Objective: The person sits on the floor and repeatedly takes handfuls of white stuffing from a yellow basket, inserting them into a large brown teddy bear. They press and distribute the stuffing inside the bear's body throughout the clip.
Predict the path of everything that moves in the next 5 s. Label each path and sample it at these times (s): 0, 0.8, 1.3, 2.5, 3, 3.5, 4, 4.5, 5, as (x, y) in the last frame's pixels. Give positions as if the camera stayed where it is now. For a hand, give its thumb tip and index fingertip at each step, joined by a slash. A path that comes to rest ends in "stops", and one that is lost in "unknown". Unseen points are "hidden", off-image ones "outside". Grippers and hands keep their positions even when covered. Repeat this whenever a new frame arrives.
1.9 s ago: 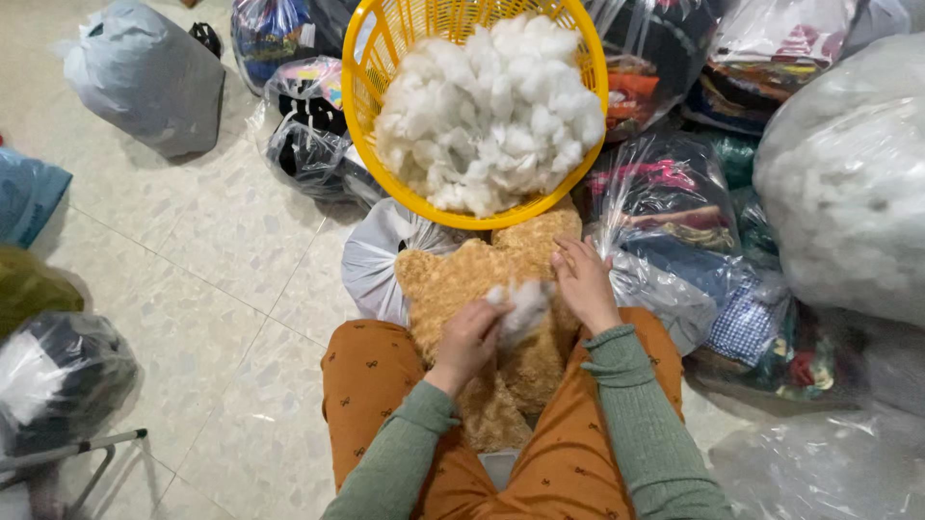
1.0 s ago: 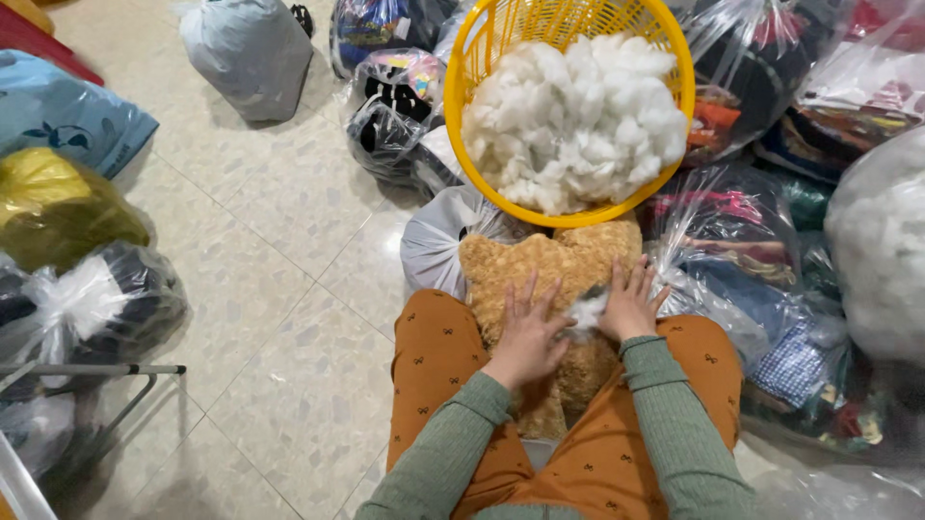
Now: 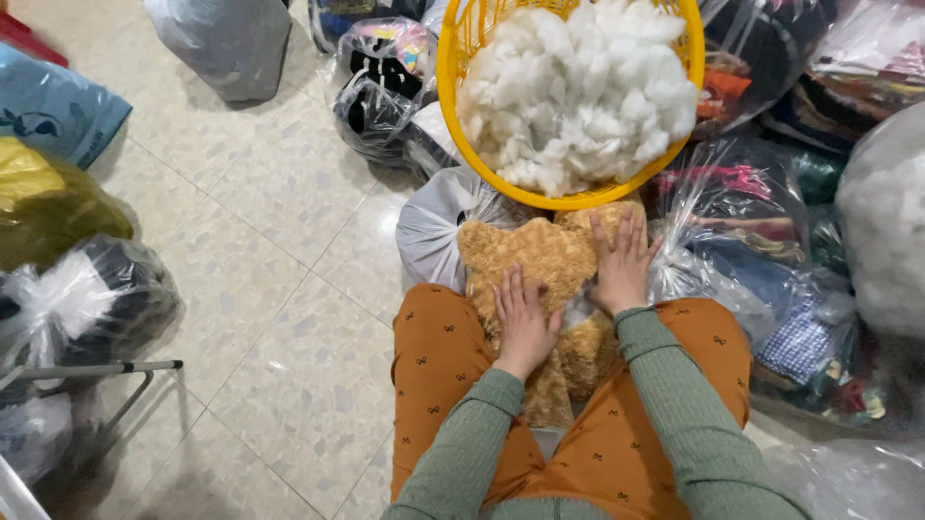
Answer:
brown teddy bear: (546, 292) (547, 292) (547, 292) (556, 295) (563, 295) (593, 290) (610, 294) (623, 290) (599, 290)
left hand: (559, 312)/(537, 283) (562, 319)/(544, 284) (564, 318)/(548, 287) (570, 315)/(546, 268) (573, 312)/(544, 265) (582, 238)/(569, 206) (641, 167)/(648, 118) (667, 100)/(732, 76) (602, 131)/(607, 129)
right hand: (600, 283)/(597, 212) (601, 270)/(638, 225) (616, 272)/(637, 203) (584, 303)/(632, 248) (581, 304)/(628, 249) (593, 286)/(637, 233) (615, 273)/(653, 221) (615, 271)/(643, 231) (615, 271)/(642, 223)

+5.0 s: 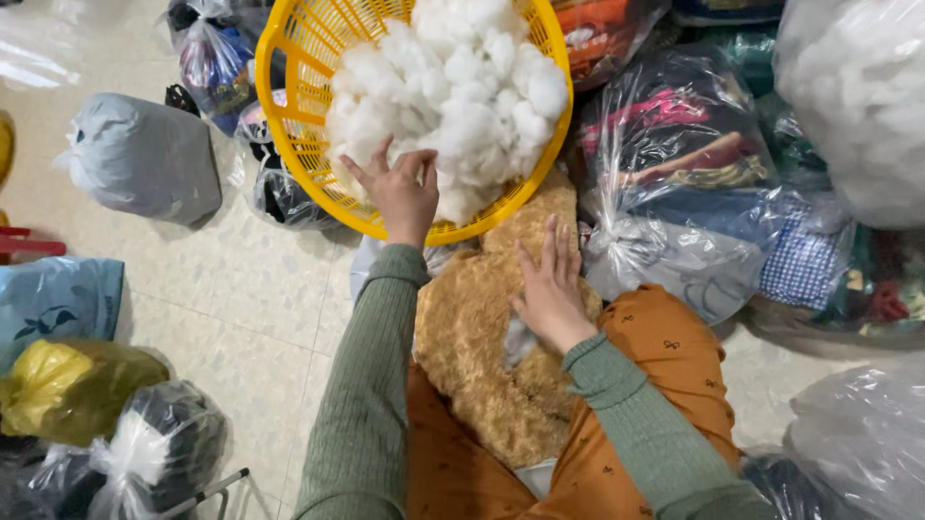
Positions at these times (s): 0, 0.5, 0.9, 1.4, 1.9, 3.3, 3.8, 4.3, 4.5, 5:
brown teddy bear: (499, 326) (499, 339) (482, 354) (481, 346) (481, 339) (473, 341) (472, 341) (474, 339) stops
tuft of white stuffing: (452, 156) (468, 307) (514, 352) (517, 341) (519, 339) hidden hidden hidden hidden hidden
left hand: (431, 164)/(434, 160) (450, 332)/(453, 328) (492, 375)/(495, 366) (520, 382)/(515, 354) (511, 363)/(498, 347) (496, 355)/(431, 322) (503, 371)/(433, 321) stops
right hand: (511, 298)/(519, 235) (542, 249)/(556, 207) (521, 356)/(531, 273) (535, 323)/(537, 251) (526, 323)/(539, 244) (528, 315)/(531, 251) (524, 316)/(520, 253) (528, 310)/(520, 254) (526, 321)/(518, 251) (539, 272)/(545, 246)

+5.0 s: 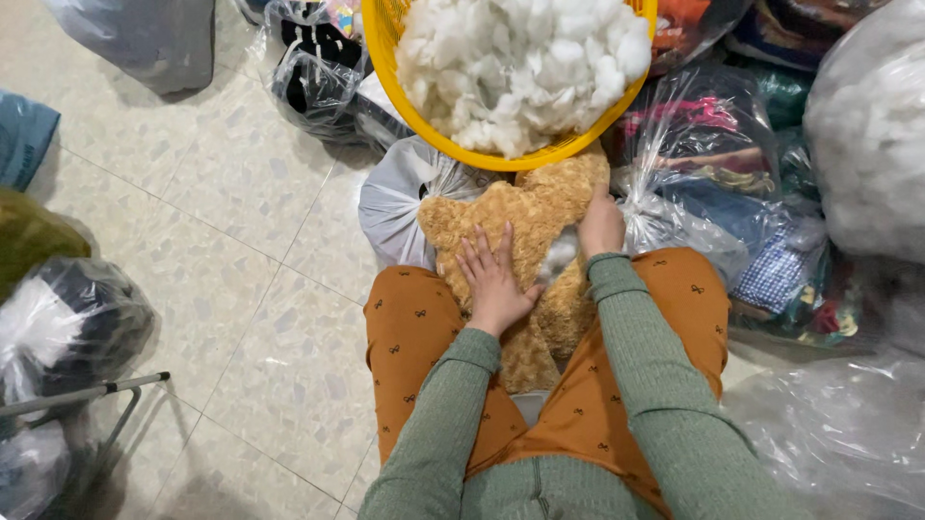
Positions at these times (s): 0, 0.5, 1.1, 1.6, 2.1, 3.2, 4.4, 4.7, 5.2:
right hand: (585, 216)/(599, 192) (566, 264)/(591, 184) (581, 226)/(593, 188) (586, 220)/(585, 179) (595, 201)/(589, 181) (588, 198)/(584, 186) (583, 194)/(583, 182) (573, 252)/(606, 185) (590, 224)/(601, 193)

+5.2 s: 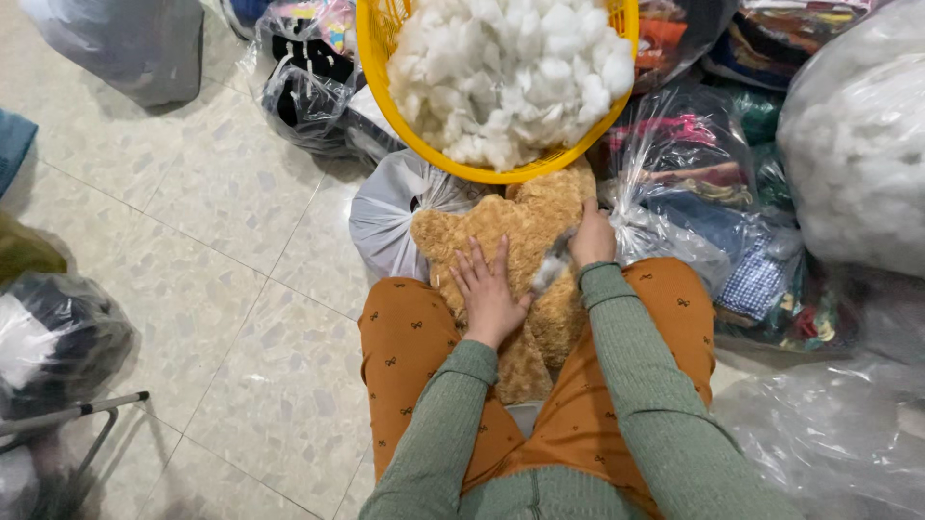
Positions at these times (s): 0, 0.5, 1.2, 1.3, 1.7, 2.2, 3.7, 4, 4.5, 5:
left hand: (530, 296)/(500, 234) (534, 293)/(503, 233) (544, 288)/(500, 243) (539, 284)/(495, 241) (515, 283)/(479, 236) (541, 286)/(488, 237) (527, 291)/(495, 231) (524, 288)/(495, 230) (529, 291)/(500, 233) (516, 253)/(494, 211)
right hand: (576, 233)/(586, 203) (567, 267)/(589, 207) (546, 242)/(506, 205) (537, 247)/(502, 213) (533, 260)/(517, 209) (545, 269)/(575, 192) (536, 269)/(532, 205) (531, 259)/(545, 203) (527, 244)/(551, 196) (526, 244)/(551, 201)

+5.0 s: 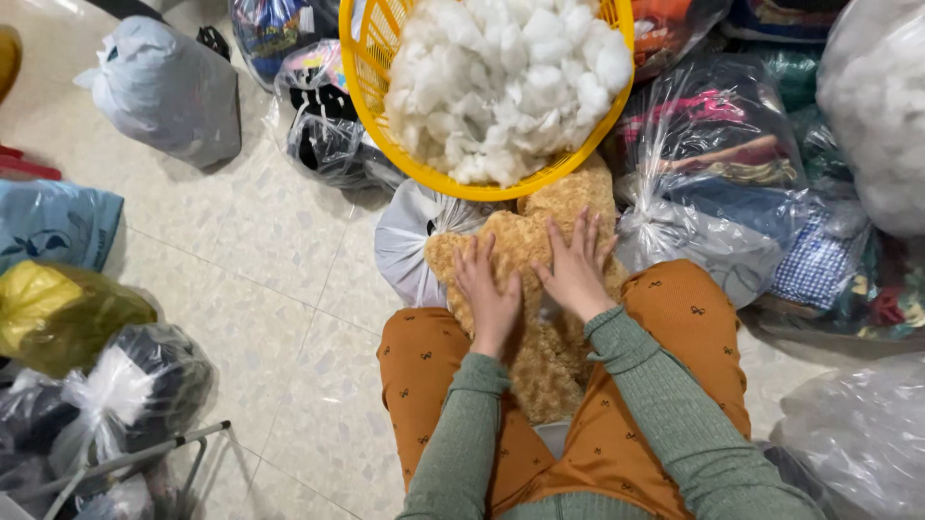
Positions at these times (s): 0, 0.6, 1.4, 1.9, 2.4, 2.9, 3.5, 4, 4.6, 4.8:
brown teddy bear: (529, 285) (543, 270) (552, 274) (548, 278) (538, 279) (531, 282) (526, 291) (522, 279) stops
tuft of white stuffing: hidden (483, 159) (498, 172) (577, 272) (575, 269) (568, 267) hidden hidden hidden hidden
left hand: (517, 274)/(489, 234) (514, 180)/(491, 161) (488, 182)/(484, 185) (562, 284)/(556, 285) (573, 291)/(570, 277) (560, 277)/(551, 274) (531, 313)/(523, 291) (553, 307)/(520, 256) stops
right hand: (529, 261)/(551, 213) (523, 270)/(534, 218) (570, 222)/(583, 186) (593, 246)/(615, 199) (582, 256)/(600, 198) (582, 296)/(577, 215) (570, 265)/(572, 195) (573, 281)/(573, 203) (554, 223)/(527, 202) (571, 245)/(550, 196)

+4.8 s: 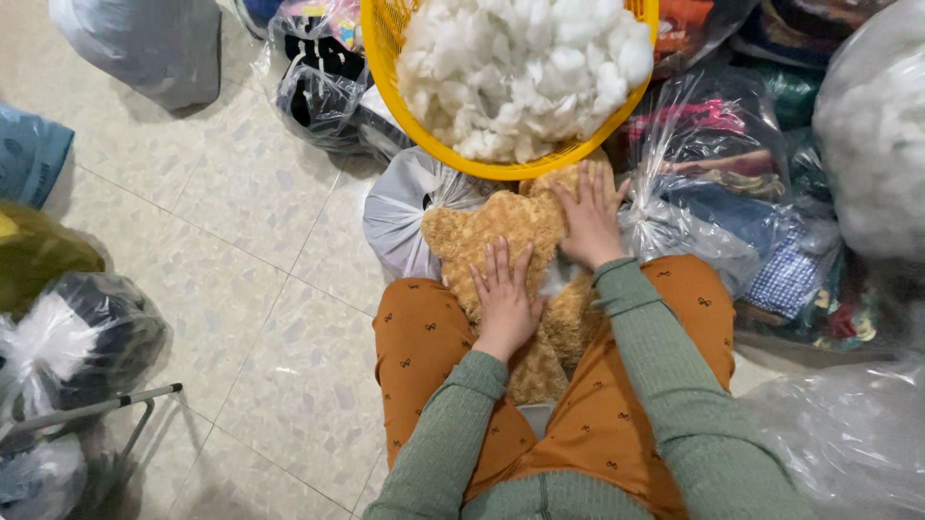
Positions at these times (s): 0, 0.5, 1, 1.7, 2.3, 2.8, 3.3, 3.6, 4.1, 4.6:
brown teddy bear: (523, 267) (531, 271) (528, 269) (524, 270) (525, 270) (525, 270) (527, 271) (529, 269) (543, 270) (539, 267)
left hand: (543, 297)/(526, 244) (550, 299)/(533, 247) (547, 301)/(533, 248) (547, 300)/(535, 246) (552, 300)/(536, 247) (550, 300)/(536, 247) (547, 303)/(537, 248) (552, 300)/(538, 246) (519, 239)/(487, 209) (499, 154)/(472, 121)
right hand: (570, 236)/(556, 184) (574, 232)/(565, 176) (571, 234)/(562, 172) (577, 243)/(585, 184) (582, 230)/(566, 182) (576, 238)/(566, 177) (579, 231)/(557, 193) (579, 239)/(564, 184) (581, 232)/(561, 179) (565, 206)/(562, 167)

